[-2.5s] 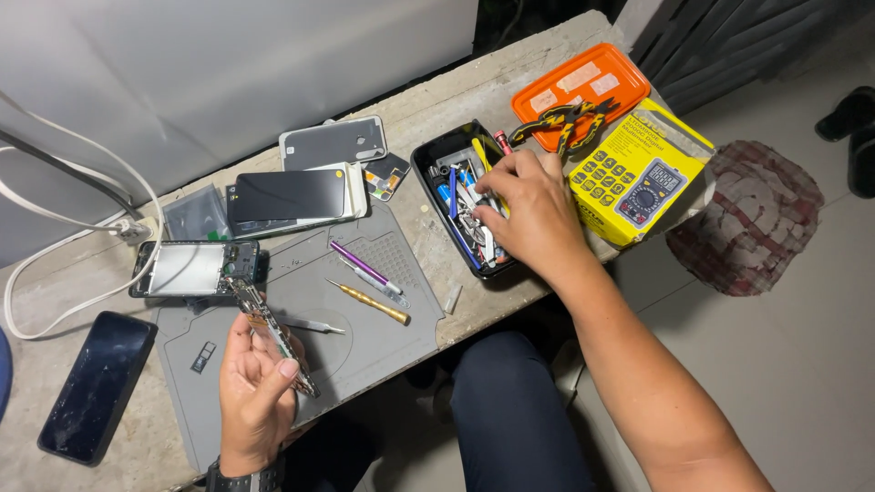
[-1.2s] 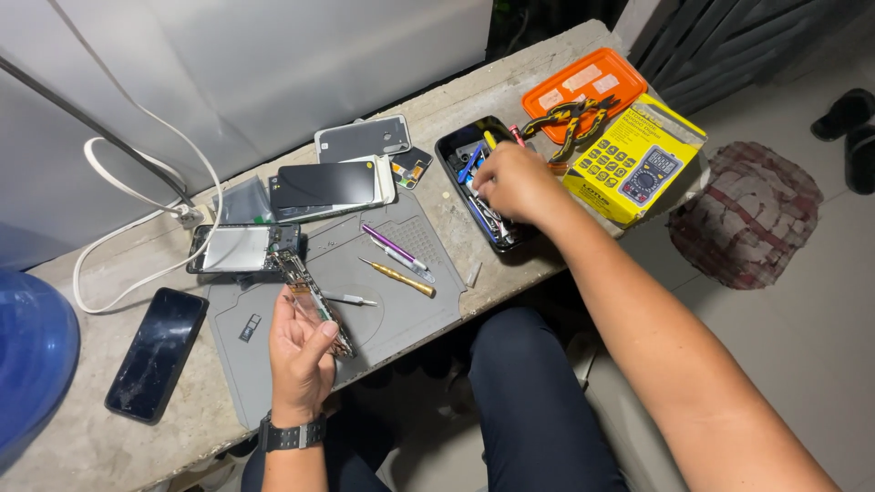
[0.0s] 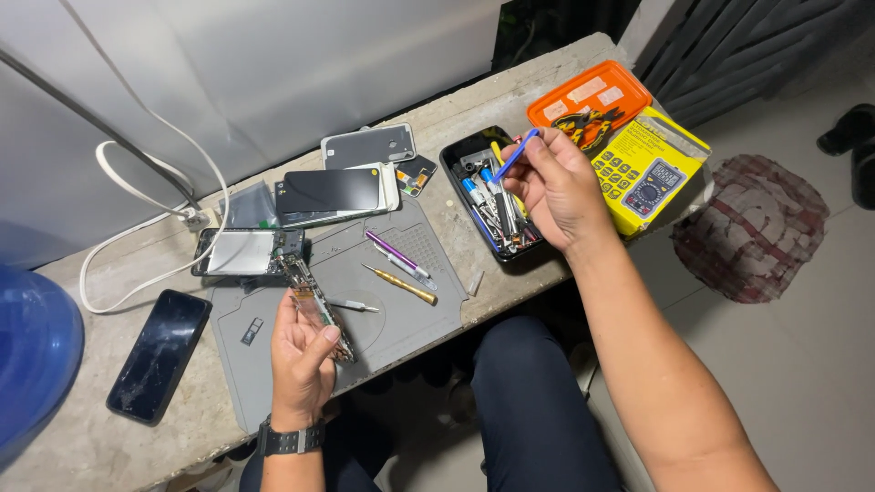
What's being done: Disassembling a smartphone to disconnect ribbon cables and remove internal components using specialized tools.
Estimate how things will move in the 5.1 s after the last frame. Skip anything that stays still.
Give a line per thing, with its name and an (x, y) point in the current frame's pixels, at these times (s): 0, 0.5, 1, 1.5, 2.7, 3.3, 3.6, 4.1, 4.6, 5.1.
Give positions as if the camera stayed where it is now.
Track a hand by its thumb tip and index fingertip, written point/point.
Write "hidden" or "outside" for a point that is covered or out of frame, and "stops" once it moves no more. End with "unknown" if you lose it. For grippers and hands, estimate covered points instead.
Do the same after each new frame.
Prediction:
opened smartphone with exposed battery: (316, 305) (318, 308) (308, 295) (295, 314) (281, 321) (277, 323) (272, 326) (271, 326) (272, 327) (284, 324)
blue plastic pry tool: (514, 156) (500, 178) (367, 276) (344, 301) (422, 245) stops
white and silver pointed tool: (351, 305) (351, 305) (351, 305) (351, 305) (351, 305) (351, 305) (351, 305) (351, 305) (337, 279) (395, 236)
purple craft knife: (396, 256) (396, 256) (396, 256) (396, 256) (396, 256) (396, 256) (376, 242) stops
left hand: (333, 327)/(304, 278) (339, 332)/(302, 281) (324, 307)/(292, 280) (323, 312)/(292, 293) (299, 316)/(278, 291) (291, 316)/(272, 295) (285, 321)/(268, 298) (280, 324)/(266, 298) (279, 326)/(267, 298) (283, 326)/(274, 291)
right hand: (528, 141)/(527, 141) (509, 159)/(512, 155) (363, 279)/(362, 267) (332, 303)/(339, 299) (420, 272)/(410, 231) (398, 266)/(394, 251) (398, 278)/(391, 275) (368, 290)/(361, 284) (358, 289)/(346, 278) (397, 256)/(398, 247)

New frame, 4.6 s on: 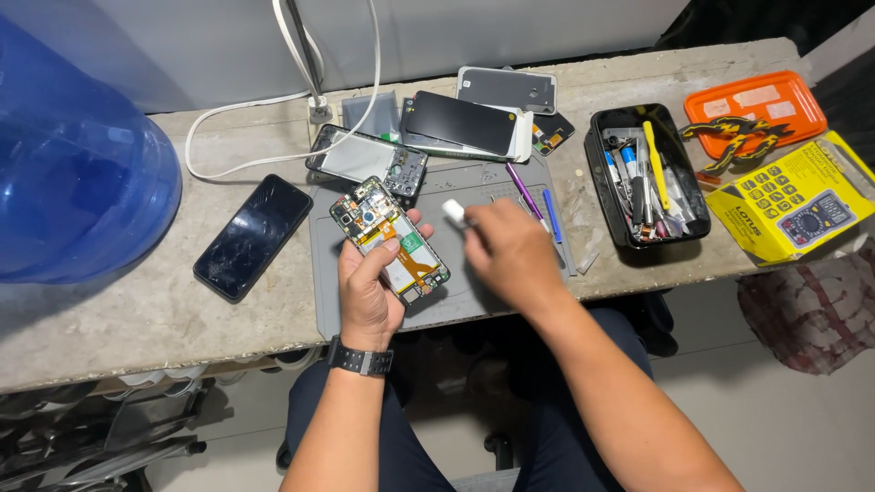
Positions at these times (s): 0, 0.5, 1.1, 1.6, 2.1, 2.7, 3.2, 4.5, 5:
opened smartphone with exposed battery: (390, 242) (395, 243) (396, 245) (404, 224) (418, 207) (405, 218) (429, 227) (403, 213) (422, 209)
gold precision screwdriver: (487, 223) (487, 223) (551, 197) (565, 211) stops
white and silver pointed tool: (457, 215) (531, 187) hidden hidden (533, 203) stops
left hand: (400, 243)/(389, 211) (398, 245)/(392, 208) (395, 247)/(394, 209) (403, 220)/(403, 193) (430, 217)/(420, 181) (404, 217)/(399, 193) (419, 215)/(422, 185) (389, 209)/(392, 178) (417, 209)/(413, 164)
right hand: (472, 232)/(465, 217) (521, 210)/(525, 201) (552, 204)/(554, 185) (475, 207)/(469, 198) (436, 210)/(433, 205) (440, 206)/(426, 195) (451, 200)/(445, 191) (425, 231)/(421, 197) (457, 234)/(450, 177)

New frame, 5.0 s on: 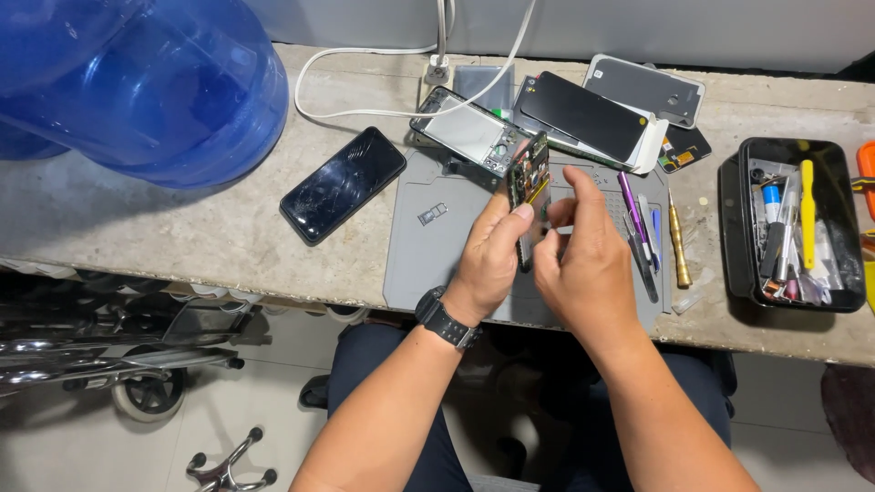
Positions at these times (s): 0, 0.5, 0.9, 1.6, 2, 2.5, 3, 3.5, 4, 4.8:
opened smartphone with exposed battery: (529, 201) (523, 207) (511, 185) (501, 179) (502, 176) (532, 187) (537, 190) (540, 191) (546, 194) (555, 198)
left hand: (526, 200)/(533, 151) (525, 218)/(521, 170) (515, 176)/(522, 163) (526, 212)/(513, 162) (540, 211)/(533, 171) (551, 224)/(553, 181) (545, 233)/(561, 183) (552, 222)/(564, 188) (558, 219)/(564, 183) (560, 238)/(557, 161)
right hand: (557, 237)/(571, 174) (549, 215)/(552, 187) (546, 228)/(546, 200) (543, 225)/(532, 216) (550, 225)/(537, 219) (555, 213)/(552, 207) (553, 211)/(549, 207) (558, 213)/(548, 205) (560, 209)/(554, 201) (563, 213)/(563, 209)

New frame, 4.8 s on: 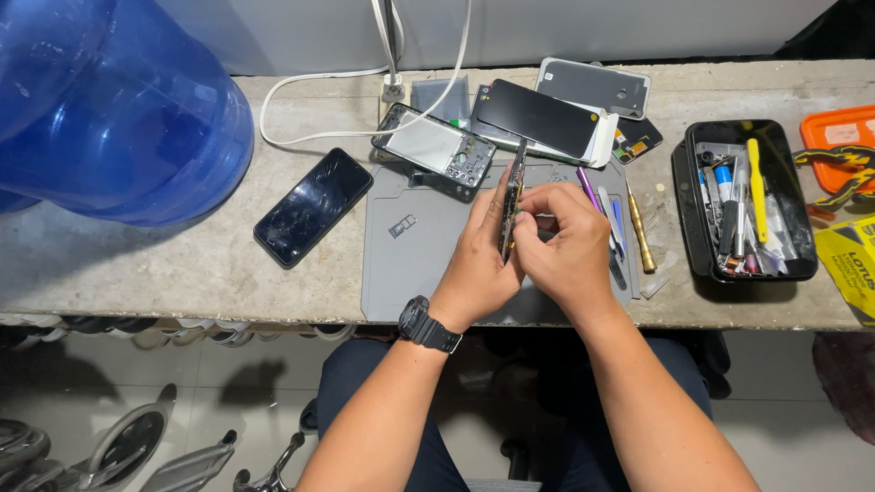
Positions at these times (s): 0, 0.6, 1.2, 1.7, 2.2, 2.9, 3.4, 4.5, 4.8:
opened smartphone with exposed battery: (513, 201) (490, 198) (488, 198) (492, 201) (482, 206) (470, 201) (473, 206) (481, 190) (475, 188)
left hand: (523, 239)/(509, 166) (509, 230)/(516, 189) (499, 211)/(507, 207) (504, 222)/(509, 213) (503, 225)/(511, 227) (501, 212)/(511, 193) (508, 223)/(509, 198) (505, 211)/(489, 205) (496, 209)/(486, 200)
right hand: (523, 214)/(522, 210) (525, 217)/(520, 216) (511, 217)/(510, 211) (521, 213)/(519, 220) (526, 215)/(519, 224) (513, 222)/(510, 202) (515, 215)/(509, 209) (521, 205)/(522, 199) (502, 218)/(504, 202)

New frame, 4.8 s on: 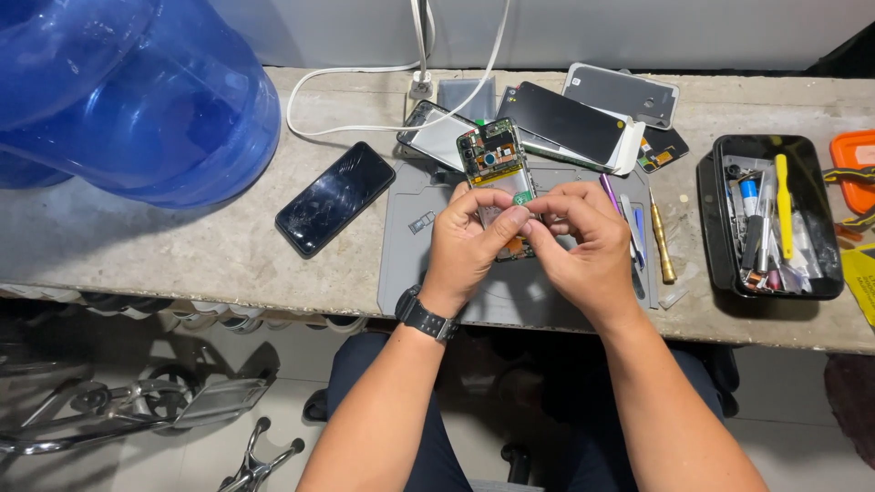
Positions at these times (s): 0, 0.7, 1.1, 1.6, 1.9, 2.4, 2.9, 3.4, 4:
opened smartphone with exposed battery: (500, 189) (494, 189) (502, 191) (529, 199) (530, 199) (521, 199) (504, 191) (512, 196) (513, 197)
left hand: (520, 210)/(510, 201) (509, 206)/(506, 200) (514, 214)/(513, 213) (529, 218)/(535, 214) (531, 219)/(535, 217) (526, 224)/(526, 224) (514, 217)/(513, 217) (522, 220)/(523, 219) (511, 228)/(512, 228)
right hand: (526, 220)/(529, 204) (534, 218)/(535, 198) (543, 208)/(539, 188) (546, 201)/(553, 197) (557, 199)/(554, 203) (561, 204)/(555, 211) (533, 212)/(544, 194) (547, 207)/(548, 199) (538, 229)/(517, 208)

